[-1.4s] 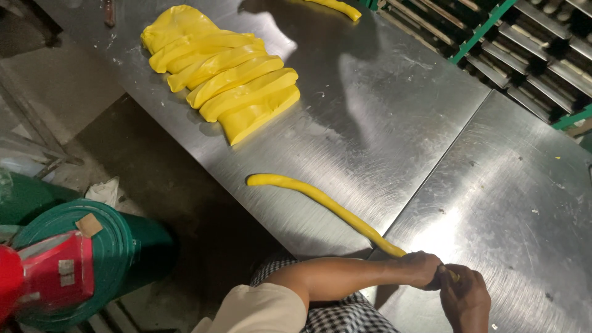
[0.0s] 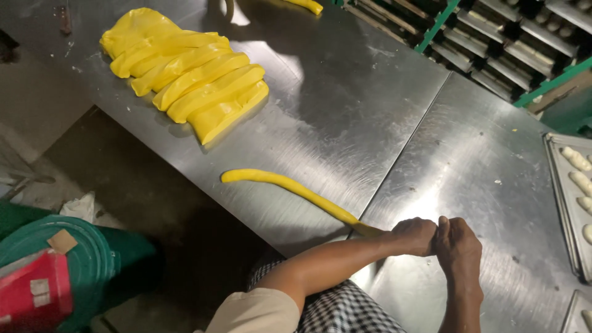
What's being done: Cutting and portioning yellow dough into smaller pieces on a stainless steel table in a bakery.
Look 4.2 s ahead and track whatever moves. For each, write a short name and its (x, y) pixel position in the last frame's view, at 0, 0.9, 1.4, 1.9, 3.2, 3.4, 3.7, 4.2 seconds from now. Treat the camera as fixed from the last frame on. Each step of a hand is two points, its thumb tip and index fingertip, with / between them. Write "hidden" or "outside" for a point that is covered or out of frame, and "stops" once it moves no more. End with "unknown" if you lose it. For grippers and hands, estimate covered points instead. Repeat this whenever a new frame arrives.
long yellow dough rope: (328, 206) (349, 200) (333, 197) (332, 188) (321, 188) (302, 178) (309, 180) (275, 169)
left hand: (444, 244)/(432, 241) (463, 247)/(451, 247) (433, 224)/(457, 209) (448, 244)/(437, 239) (424, 222)/(418, 220) (406, 203)/(405, 197) (403, 220)/(413, 215) (389, 204)/(385, 204)
right hand: (441, 219)/(448, 228) (482, 228)/(476, 245) (462, 223)/(475, 226) (467, 219)/(467, 233) (436, 218)/(429, 229) (393, 214)/(394, 210) (405, 215)/(409, 217) (383, 205)/(376, 214)

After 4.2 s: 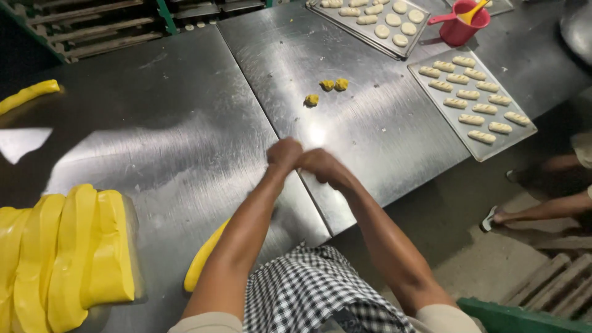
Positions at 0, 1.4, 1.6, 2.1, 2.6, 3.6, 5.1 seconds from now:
long yellow dough rope: (215, 240) (222, 231) (208, 245) (222, 239) (226, 231) hidden hidden
left hand: (299, 151)/(297, 154) (295, 171)/(294, 169) (301, 161)/(297, 166) (283, 175)/(287, 157) (295, 166)/(291, 171) (279, 175)/(272, 178) (303, 173)/(295, 177)
right hand: (303, 157)/(306, 166) (289, 157)/(292, 158) (296, 139)/(302, 149) (285, 163)/(289, 162) (294, 155)/(299, 164) (277, 191)/(283, 197) (287, 151)/(296, 158)

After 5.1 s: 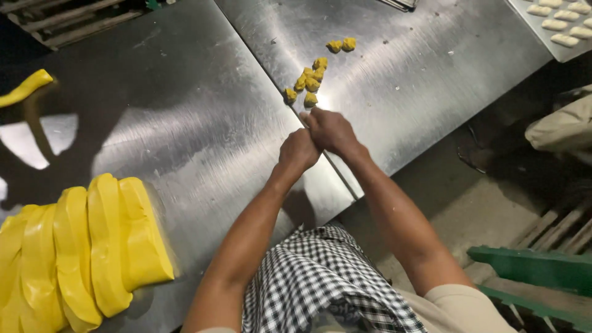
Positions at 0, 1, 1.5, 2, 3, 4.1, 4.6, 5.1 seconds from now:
long yellow dough rope: hidden (280, 184) (312, 141) (317, 137) (324, 129) (331, 125) (332, 130) (332, 136)
left hand: (320, 143)/(312, 148) (335, 138)/(329, 142) (317, 140)/(311, 122) (330, 131)/(323, 135) (331, 132)/(322, 131) (348, 142)/(326, 126) (352, 133)/(345, 137) (335, 136)/(324, 125)
right hand: (303, 121)/(312, 127) (327, 118)/(334, 128) (318, 127)/(321, 123) (340, 119)/(344, 130) (350, 138)/(358, 145) (345, 117)/(344, 120) (343, 111)/(351, 121) (345, 114)/(344, 111)

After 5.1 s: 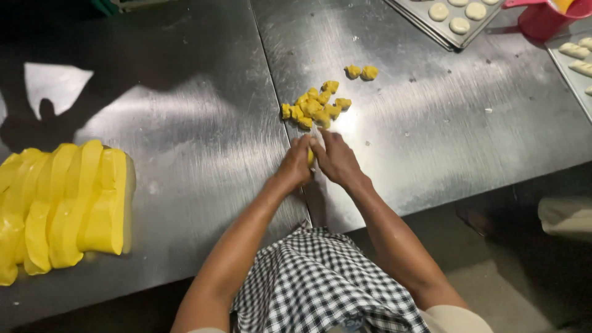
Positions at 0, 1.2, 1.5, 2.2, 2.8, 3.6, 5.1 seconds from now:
long yellow dough rope: (310, 155) (262, 169) (290, 115) (252, 115) (99, 269) hidden hidden
long yellow dough strip: (81, 203) (81, 203) (81, 203) (81, 203) (81, 203) outside (394, 135)
pile of yellow dough pieces: (314, 105) (314, 105) (314, 105) (353, 45) (372, 50) stops
left hand: (311, 157)/(305, 141) (280, 170)/(272, 171) (311, 123)/(294, 120) (267, 120)/(258, 118) (110, 269)/(96, 268) (118, 250)/(99, 246) (340, 218)/(330, 191)
right hand: (313, 139)/(317, 135) (335, 155)/(335, 150) (343, 132)/(355, 125) (378, 63)/(381, 51) (170, 160)/(160, 152) (144, 184)/(138, 171) (383, 194)/(383, 169)

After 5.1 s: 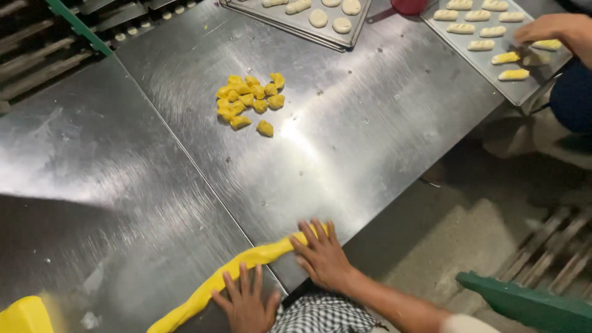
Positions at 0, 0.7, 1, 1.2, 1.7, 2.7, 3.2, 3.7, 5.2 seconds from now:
long yellow dough strip: (242, 263) (245, 265) (225, 207) (221, 236) (220, 235) (219, 276) (209, 288) (203, 290) (188, 291)
left hand: (271, 293)/(253, 269) (245, 302)/(223, 281) (185, 198)/(158, 190) (211, 268)/(180, 251) (138, 227)/(107, 217) (122, 317)/(88, 306) (245, 300)/(224, 271) (303, 214)/(300, 212) (269, 190)/(268, 186)
right hand: (301, 260)/(293, 235) (295, 259)/(285, 235) (233, 183)/(238, 156) (260, 239)/(246, 212) (222, 201)/(223, 178) (167, 310)/(156, 286) (331, 238)/(318, 210) (296, 221)/(296, 212) (249, 191)/(260, 187)

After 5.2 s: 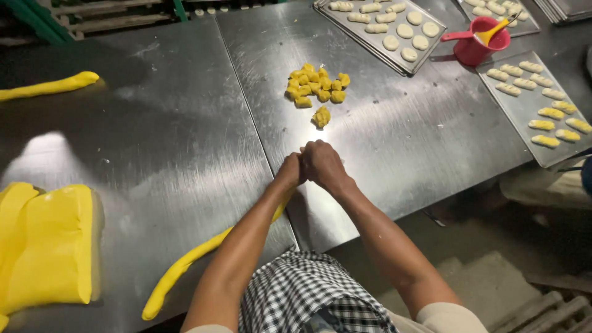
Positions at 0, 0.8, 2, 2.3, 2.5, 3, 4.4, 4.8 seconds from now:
long yellow dough strip: (222, 238) (213, 248) (171, 298) (251, 230) (178, 298) hidden (214, 262) (207, 266)
left hand: (311, 163)/(310, 160) (301, 166)/(300, 156) (299, 178)/(292, 182) (276, 176)/(268, 177) (272, 176)/(280, 179) (288, 183)/(282, 186) (290, 195)/(285, 174) (290, 191)/(283, 194)
right hand: (301, 153)/(309, 154) (295, 171)/(300, 170) (287, 160)/(297, 169) (256, 197)/(264, 188) (273, 188)/(282, 190) (283, 183)/(287, 192) (283, 191)/(292, 188) (281, 177)/(288, 185)

